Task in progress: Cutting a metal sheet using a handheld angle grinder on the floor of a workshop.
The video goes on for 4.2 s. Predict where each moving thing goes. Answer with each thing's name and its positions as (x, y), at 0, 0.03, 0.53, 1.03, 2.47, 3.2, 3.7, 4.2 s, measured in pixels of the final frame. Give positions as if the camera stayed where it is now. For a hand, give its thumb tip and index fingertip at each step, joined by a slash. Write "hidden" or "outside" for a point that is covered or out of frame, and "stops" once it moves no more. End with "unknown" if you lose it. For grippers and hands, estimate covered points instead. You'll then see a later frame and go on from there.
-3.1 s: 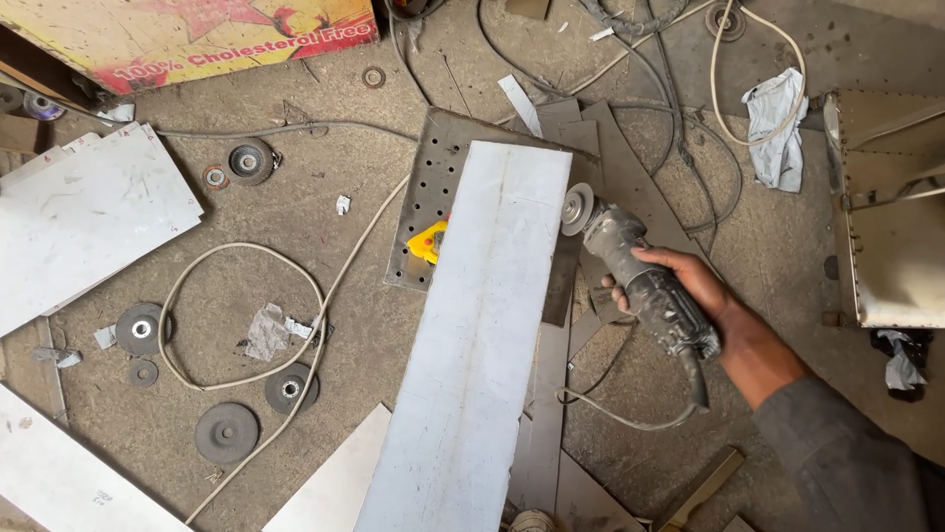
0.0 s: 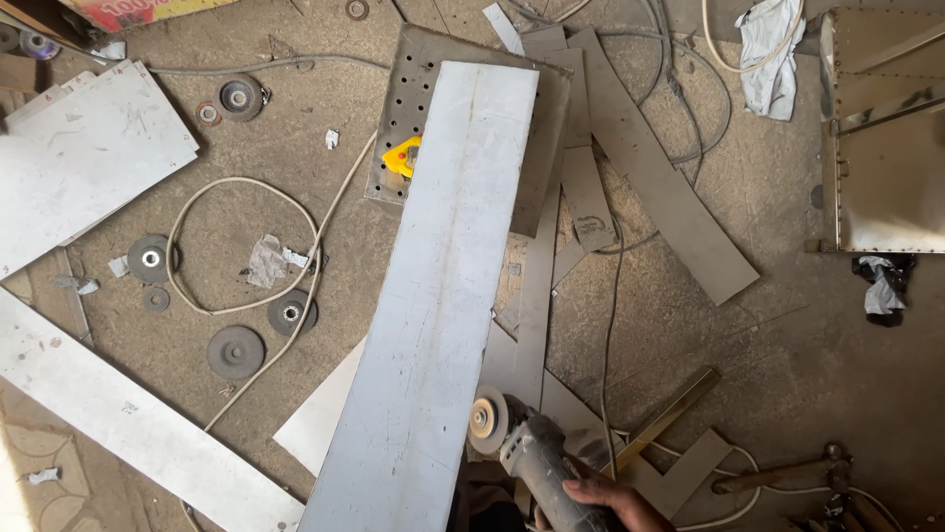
handheld angle grinder: (540, 464) (538, 470) (553, 487) (573, 507) (648, 443) (672, 500) outside (556, 486)
long pale blue-grey metal sheet: hidden hidden hidden (455, 300) (505, 239) (511, 233) (507, 230) (501, 228)

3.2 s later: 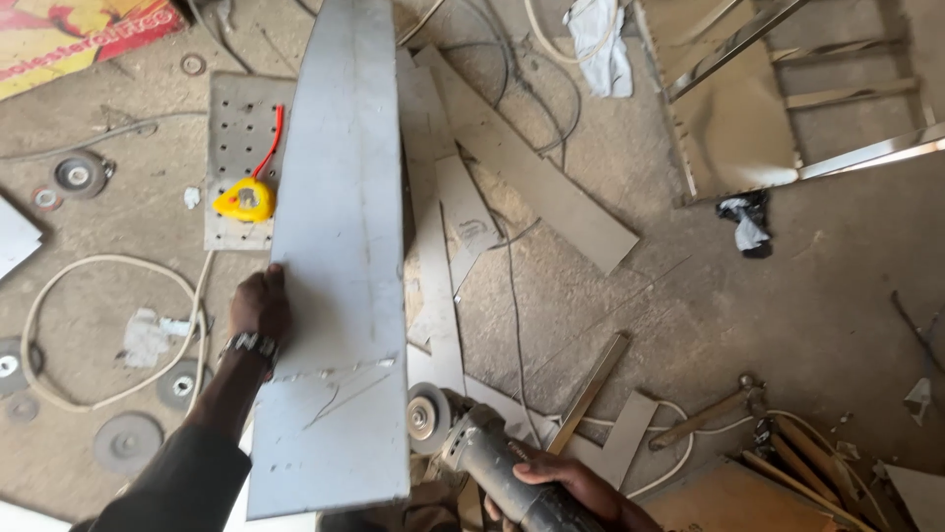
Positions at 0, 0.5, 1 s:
handheld angle grinder: (495, 465) (493, 506) (474, 484)
right hand: (513, 464)/(471, 461) (530, 515)/(486, 490) (447, 460)/(434, 440)

